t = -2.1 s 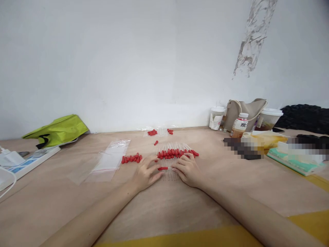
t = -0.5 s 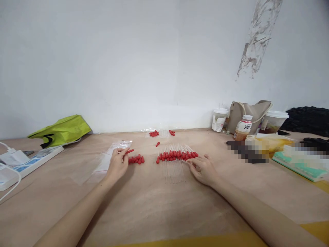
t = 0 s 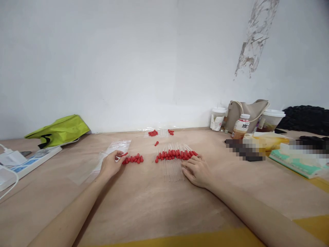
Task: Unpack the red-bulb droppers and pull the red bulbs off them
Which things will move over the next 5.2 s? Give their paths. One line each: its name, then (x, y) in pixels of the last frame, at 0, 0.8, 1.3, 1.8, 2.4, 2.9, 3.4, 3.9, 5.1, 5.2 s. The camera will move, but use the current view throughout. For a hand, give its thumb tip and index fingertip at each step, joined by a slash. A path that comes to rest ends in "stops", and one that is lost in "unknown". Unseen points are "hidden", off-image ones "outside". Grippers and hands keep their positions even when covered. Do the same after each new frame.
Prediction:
red rubber dropper bulb: hidden hidden (157, 158) (150, 163) (165, 172) (165, 175) (137, 151) (125, 153) hidden hidden
clear glass dropper tube: hidden hidden hidden (162, 159) (174, 172) (173, 176) (183, 159) (185, 167) hidden hidden
left hand: (127, 156)/(124, 155) (144, 165)/(145, 165) (159, 161)/(154, 160) (148, 165)/(148, 164) (162, 173)/(163, 171) (165, 175)/(163, 178) (135, 155)/(138, 152) (127, 155)/(124, 153) (128, 155)/(126, 154) (129, 153)/(128, 152)
right hand: (184, 168)/(182, 167) (180, 179)/(179, 165) (189, 160)/(184, 159) (187, 163)/(184, 154) (175, 173)/(173, 171) (174, 175)/(175, 177) (189, 159)/(186, 162) (188, 164)/(186, 166) (182, 186)/(179, 163) (182, 184)/(179, 164)

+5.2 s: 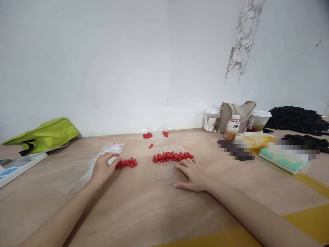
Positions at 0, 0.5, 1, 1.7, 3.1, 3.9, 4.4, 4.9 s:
red rubber dropper bulb: hidden hidden (155, 155) (158, 176) (126, 155) (118, 157) (118, 165) hidden
clear glass dropper tube: hidden hidden hidden (170, 175) (179, 160) (182, 167) (179, 171) hidden
left hand: (122, 157)/(121, 156) (159, 161)/(154, 159) (154, 156)/(153, 159) (150, 180)/(154, 181) (126, 158)/(129, 155) (121, 159)/(117, 158) (121, 159)/(118, 160) (140, 159)/(139, 161)
right hand: (177, 187)/(174, 166) (179, 183)/(175, 166) (179, 184)/(175, 165) (172, 175)/(169, 168) (184, 161)/(181, 162) (184, 165)/(182, 166) (182, 169)/(179, 165) (186, 161)/(183, 165)

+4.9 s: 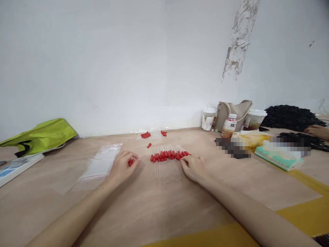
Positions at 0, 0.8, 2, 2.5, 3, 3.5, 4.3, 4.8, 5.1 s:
red rubber dropper bulb: hidden (158, 154) (153, 173) (159, 176) (160, 181) (132, 152) (116, 156) (112, 160) (111, 163)
clear glass dropper tube: hidden hidden (166, 170) (167, 176) (168, 180) (180, 160) (178, 168) hidden hidden
left hand: (138, 159)/(137, 160) (165, 154)/(159, 154) (151, 176)/(149, 176) (161, 178)/(160, 177) (160, 181)/(159, 186) (130, 155)/(133, 153) (120, 156)/(116, 156) (117, 158)/(112, 159) (115, 157)/(111, 160)
right hand: (184, 160)/(181, 163) (179, 159)/(186, 158) (170, 177)/(168, 165) (169, 176)/(168, 176) (172, 180)/(172, 181) (185, 159)/(182, 162) (177, 170)/(178, 167) (174, 178)/(175, 164) (179, 164)/(178, 162)

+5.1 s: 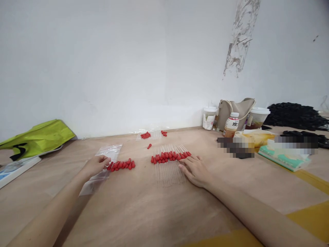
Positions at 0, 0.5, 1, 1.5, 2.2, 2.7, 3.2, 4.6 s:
red rubber dropper bulb: hidden hidden hidden (160, 169) (155, 178) (158, 182) (148, 182) (116, 160)
clear glass dropper tube: hidden hidden hidden (173, 165) (167, 176) (166, 181) (173, 170) (180, 171)
left hand: (114, 159)/(110, 163) (137, 159)/(134, 162) (184, 160)/(176, 159) (158, 171)/(156, 173) (150, 181)/(151, 178) (156, 183)/(155, 185) (145, 181)/(148, 181) (119, 158)/(118, 159)
right hand: (181, 166)/(180, 164) (187, 159)/(187, 163) (192, 153)/(192, 158) (186, 158)/(184, 154) (170, 177)/(166, 174) (169, 180)/(169, 182) (180, 168)/(178, 171) (180, 167)/(180, 165)

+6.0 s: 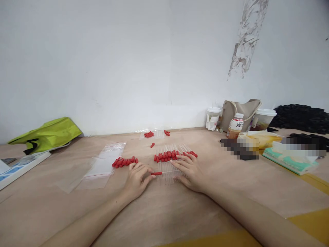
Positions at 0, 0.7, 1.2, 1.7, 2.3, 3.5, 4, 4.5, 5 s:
red rubber dropper bulb: (156, 174) (161, 178) (161, 182) (145, 167) (112, 156) hidden hidden hidden hidden
clear glass dropper tube: (170, 173) (168, 178) (169, 181) (178, 162) (185, 164) hidden hidden hidden hidden
red rubber dropper bulb: hidden hidden hidden hidden hidden hidden (166, 153) (157, 155) (158, 176)
clear glass dropper tube: hidden hidden hidden hidden hidden hidden hidden (165, 150) (170, 174)
left hand: (154, 175)/(153, 175) (161, 179)/(161, 179) (159, 182)/(159, 187) (143, 168)/(147, 167) (111, 157)/(109, 155) (128, 157)/(128, 157) (174, 156)/(166, 154) (161, 153)/(158, 157) (153, 177)/(155, 175)
right hand: (175, 176)/(171, 163) (171, 178)/(169, 179) (172, 181)/(173, 183) (185, 162)/(182, 162) (190, 163)/(187, 164) (189, 162)/(186, 162) (195, 155)/(194, 160) (192, 156)/(190, 158) (175, 174)/(169, 166)

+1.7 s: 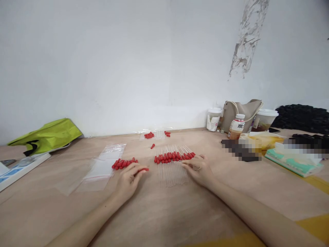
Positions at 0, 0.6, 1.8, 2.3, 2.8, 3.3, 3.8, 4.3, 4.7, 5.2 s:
red rubber dropper bulb: (145, 169) (112, 157) hidden hidden hidden hidden hidden hidden hidden hidden
clear glass dropper tube: (178, 163) (186, 165) hidden hidden hidden hidden hidden hidden hidden hidden
red rubber dropper bulb: hidden hidden hidden (166, 154) (157, 156) (158, 178) (161, 179) (162, 183) (162, 186) (134, 159)
clear glass dropper tube: hidden hidden hidden hidden (165, 151) (170, 176) (170, 178) (169, 183) (169, 185) (190, 158)
left hand: (143, 170)/(146, 169) (111, 159)/(109, 156) (128, 158)/(128, 158) (174, 157)/(167, 155) (161, 154)/(159, 158) (154, 179)/(155, 177) (161, 183)/(164, 175) (161, 184)/(158, 188) (158, 185)/(158, 189) (133, 161)/(136, 157)
right hand: (186, 164)/(183, 164) (190, 165)/(187, 166) (190, 163)/(187, 164) (196, 156)/(194, 161) (193, 158)/(191, 159) (175, 176)/(170, 168) (171, 179)/(169, 179) (172, 182)/(171, 183) (176, 183)/(176, 185) (195, 161)/(190, 160)

